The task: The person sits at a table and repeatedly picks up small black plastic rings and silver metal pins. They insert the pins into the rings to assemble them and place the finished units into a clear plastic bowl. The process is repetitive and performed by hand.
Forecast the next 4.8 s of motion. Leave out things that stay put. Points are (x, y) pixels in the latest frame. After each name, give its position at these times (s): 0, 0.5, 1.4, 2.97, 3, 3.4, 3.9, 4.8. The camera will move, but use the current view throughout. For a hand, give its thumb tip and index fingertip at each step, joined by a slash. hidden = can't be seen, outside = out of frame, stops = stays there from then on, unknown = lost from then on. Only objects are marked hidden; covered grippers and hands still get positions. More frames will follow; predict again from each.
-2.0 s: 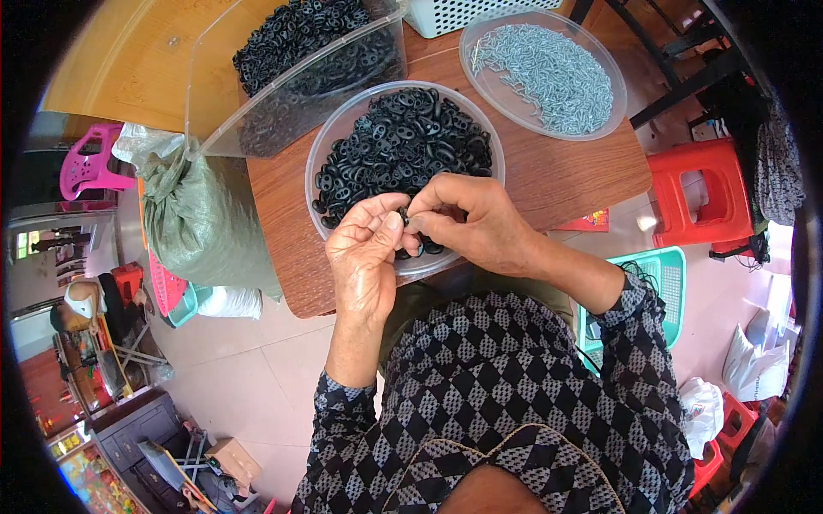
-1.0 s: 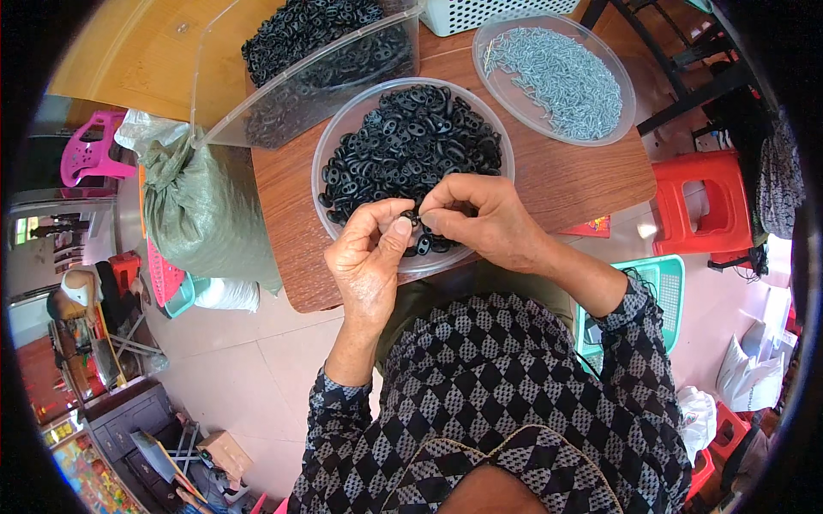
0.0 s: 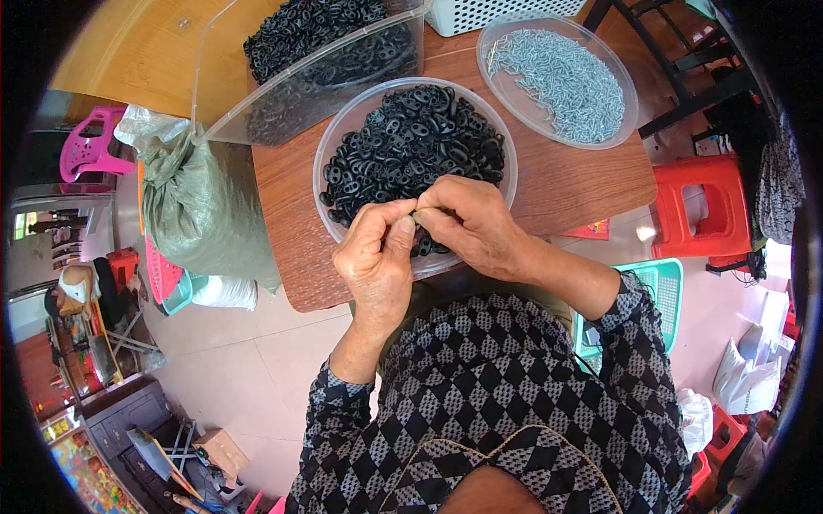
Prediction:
small black plastic ring: (409, 217) (403, 216) (376, 199) (386, 198) (386, 197) (386, 193) (390, 197) (401, 208)
silver metal pin: (413, 215) (406, 213) (383, 201) (390, 192) (392, 192) (394, 188) (395, 193) (403, 212)
left hand: (409, 219)/(411, 208) (400, 217)/(401, 202) (373, 201)/(371, 180) (382, 197)/(381, 188) (383, 197)/(381, 188) (385, 194)/(383, 188) (384, 197)/(383, 193) (394, 210)/(390, 196)
right hand: (426, 216)/(435, 218) (422, 215)/(427, 216) (401, 198)/(402, 192) (420, 209)/(416, 196) (422, 206)/(417, 193) (415, 223)/(406, 199) (420, 216)/(411, 204) (419, 184)/(412, 183)

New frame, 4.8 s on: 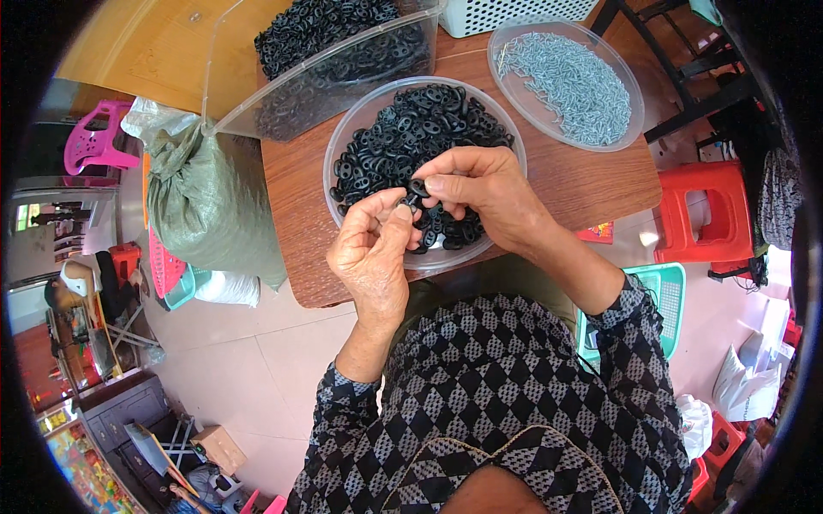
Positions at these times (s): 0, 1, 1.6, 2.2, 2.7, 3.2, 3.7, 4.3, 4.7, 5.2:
small black plastic ring: (419, 188) (413, 192) (417, 196) (416, 200) (416, 199) (416, 200) (422, 203) (421, 203) (426, 204) (424, 210)
left hand: (404, 207)/(400, 193) (403, 209)/(395, 194) (414, 209)/(400, 188) (416, 213)/(401, 186) (417, 209)/(407, 183) (410, 206)/(405, 185) (410, 209)/(406, 189) (416, 207)/(410, 189) (421, 212)/(413, 189) (424, 220)/(414, 191)
right hand: (430, 182)/(422, 181) (425, 192)/(418, 185) (431, 199)/(424, 190) (433, 204)/(428, 194) (436, 205)/(428, 194) (433, 218)/(426, 192) (433, 220)/(430, 196) (434, 223)/(430, 196) (438, 224)/(431, 194) (440, 210)/(429, 204)

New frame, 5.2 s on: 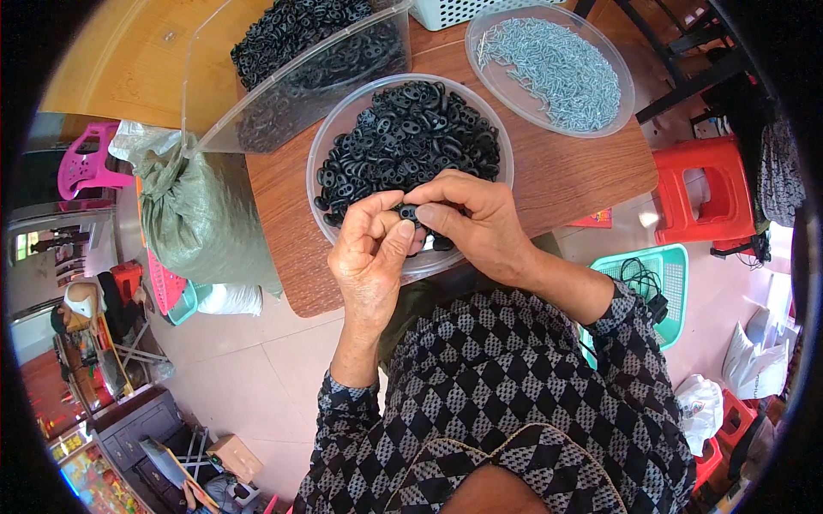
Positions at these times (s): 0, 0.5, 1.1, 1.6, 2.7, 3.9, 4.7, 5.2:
left hand: (410, 223)/(398, 194) (409, 221)/(397, 194) (411, 227)/(401, 195) (410, 225)/(400, 193) (407, 224)/(394, 197) (398, 230)/(392, 200) (403, 228)/(398, 205) (347, 204)/(341, 187)
right hand: (425, 211)/(413, 206) (425, 210)/(415, 204) (425, 207)/(418, 204) (427, 216)/(421, 208) (422, 232)/(420, 209) (419, 234)/(421, 204) (425, 233)/(424, 208) (477, 18)/(473, 8)

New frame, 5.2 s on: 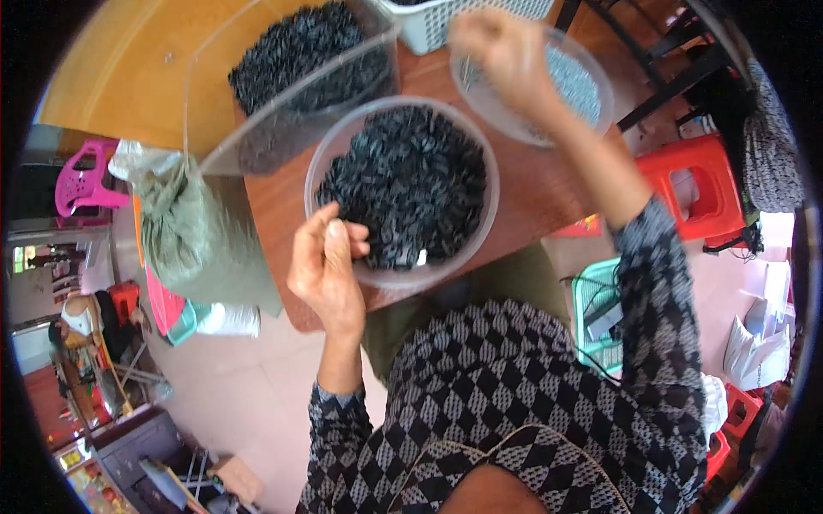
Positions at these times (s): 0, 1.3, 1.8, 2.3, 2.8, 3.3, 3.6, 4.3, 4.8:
small black plastic ring: hidden hidden (404, 219) (401, 223) (407, 232) (408, 235) (409, 234) (405, 238) (398, 242)
left hand: (340, 224)/(335, 208) (400, 240)/(398, 219) (406, 222)/(390, 200) (403, 220)/(400, 217) (405, 229)/(403, 223) (406, 231)/(403, 228) (406, 231)/(404, 226) (402, 235)/(399, 231) (397, 238)/(392, 236)
right hand: (456, 41)/(453, 32) (470, 103)/(465, 96) (424, 218)/(422, 213) (483, 138)/(481, 130) (514, 106)/(511, 104) (500, 123)/(496, 118) (491, 119)/(499, 120) (504, 120)/(500, 121) (497, 131)/(498, 132)

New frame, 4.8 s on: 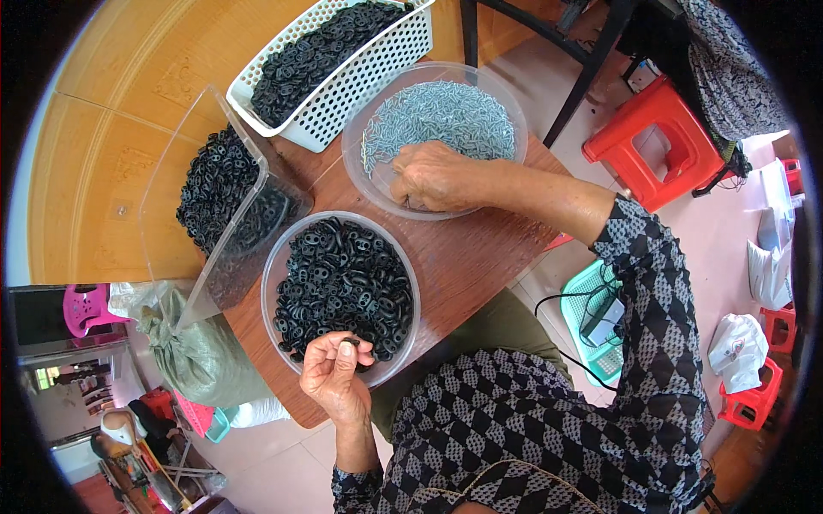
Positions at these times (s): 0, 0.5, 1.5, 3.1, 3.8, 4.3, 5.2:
small black plastic ring: (350, 342) (350, 340) (343, 329) stops
left hand: (347, 340)/(345, 337) (346, 339)/(345, 335) (341, 331)/(340, 325) (336, 325)/(344, 326) (336, 329)/(337, 321) (336, 328)/(338, 322) (338, 330)/(341, 327)
right hand: (415, 198)/(416, 199) (415, 184)/(426, 182) (361, 321)/(353, 317) (351, 329)/(346, 329) (349, 322)/(352, 324) (346, 320)/(350, 320) (347, 326)/(356, 325)

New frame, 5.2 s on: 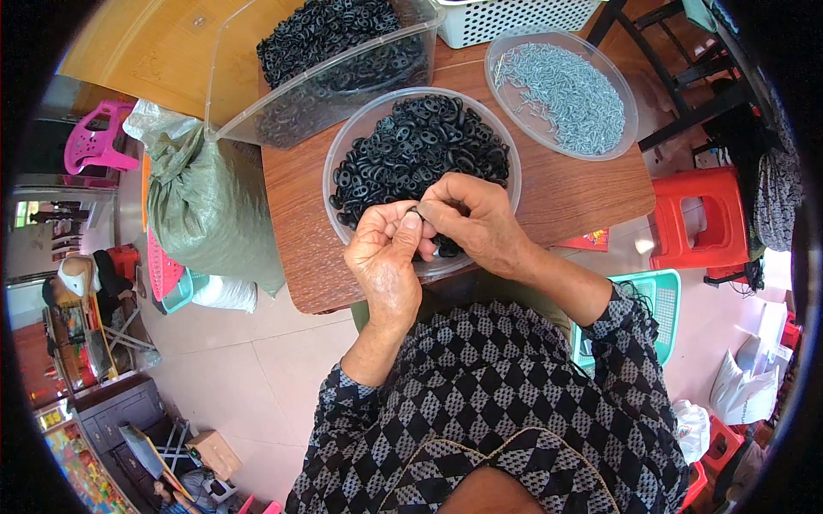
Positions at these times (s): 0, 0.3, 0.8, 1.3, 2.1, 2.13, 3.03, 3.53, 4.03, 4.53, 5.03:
small black plastic ring: (414, 212) (402, 208) (366, 207) (368, 215) (377, 211) (379, 210) (390, 207) (403, 207) (410, 211) stops
silver metal pin: (415, 208) (399, 206) (373, 203) (375, 210) (382, 206) (385, 207) (395, 202) (407, 211) hidden hidden hidden
left hand: (413, 211)/(418, 210) (402, 207)/(405, 205) (364, 208)/(365, 196) (367, 213)/(368, 204) (373, 212)/(373, 201) (375, 211)/(375, 202) (387, 207)/(388, 204) (398, 212)/(394, 195) (407, 213)/(398, 192) stops
right hand: (427, 210)/(434, 215) (412, 208)/(429, 208) (414, 196)/(409, 185) (428, 250)/(430, 243) (422, 210)/(413, 205) (421, 206)/(413, 199) (426, 210)/(419, 198) (433, 189)/(424, 185) (431, 189)/(425, 188) (428, 197)/(422, 190) (427, 199)/(420, 198)

